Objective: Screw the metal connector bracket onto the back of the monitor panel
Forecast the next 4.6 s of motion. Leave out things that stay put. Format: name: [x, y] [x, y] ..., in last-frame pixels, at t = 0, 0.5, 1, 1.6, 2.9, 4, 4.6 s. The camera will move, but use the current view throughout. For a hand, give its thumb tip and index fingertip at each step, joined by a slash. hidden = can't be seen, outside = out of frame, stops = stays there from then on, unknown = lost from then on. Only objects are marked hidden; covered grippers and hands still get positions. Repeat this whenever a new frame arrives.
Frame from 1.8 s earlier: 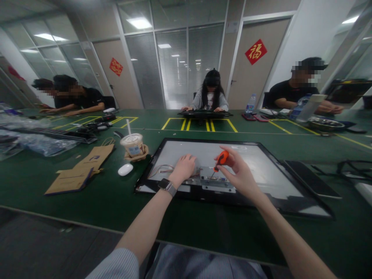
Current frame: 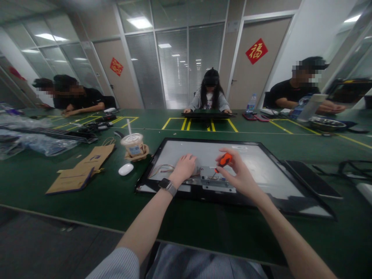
orange and black screwdriver: [220, 164] [220, 162] [219, 162] [226, 158] [234, 163] stops
right hand: [219, 167]/[218, 152] [218, 166]/[223, 152] [220, 165]/[221, 151] [225, 160]/[229, 144] [231, 160]/[230, 151] [246, 148]/[240, 149] [245, 148]/[237, 152]

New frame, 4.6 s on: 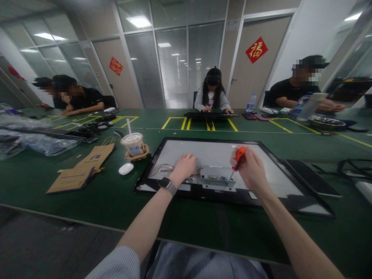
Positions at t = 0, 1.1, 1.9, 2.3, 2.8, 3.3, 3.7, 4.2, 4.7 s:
right hand: [245, 147]/[237, 151] [244, 146]/[233, 154] [243, 148]/[234, 157] [242, 148]/[236, 156] [245, 146]/[236, 157] [240, 149]/[235, 155] [243, 147]/[233, 153] [234, 152]/[227, 154] [243, 149]/[235, 146]

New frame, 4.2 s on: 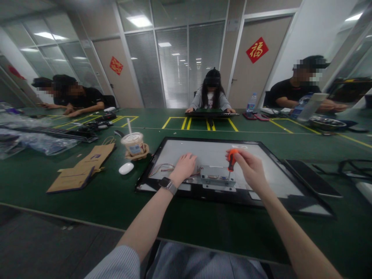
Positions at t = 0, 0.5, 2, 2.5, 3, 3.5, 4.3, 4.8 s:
right hand: [234, 152]/[227, 154] [243, 149]/[236, 146] [237, 153]/[235, 149] [240, 152]/[235, 149] [243, 151]/[235, 148] [241, 152]/[235, 151] [238, 153]/[235, 150] [237, 154]/[235, 151]

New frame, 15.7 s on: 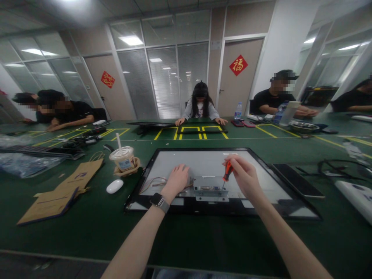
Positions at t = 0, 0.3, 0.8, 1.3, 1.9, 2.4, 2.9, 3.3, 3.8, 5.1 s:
right hand: [230, 159]/[225, 161] [230, 159]/[225, 162] [228, 160]/[224, 160] [225, 162]/[224, 160] [223, 165]/[225, 163] [228, 161]/[227, 160] [230, 159]/[225, 159] stops

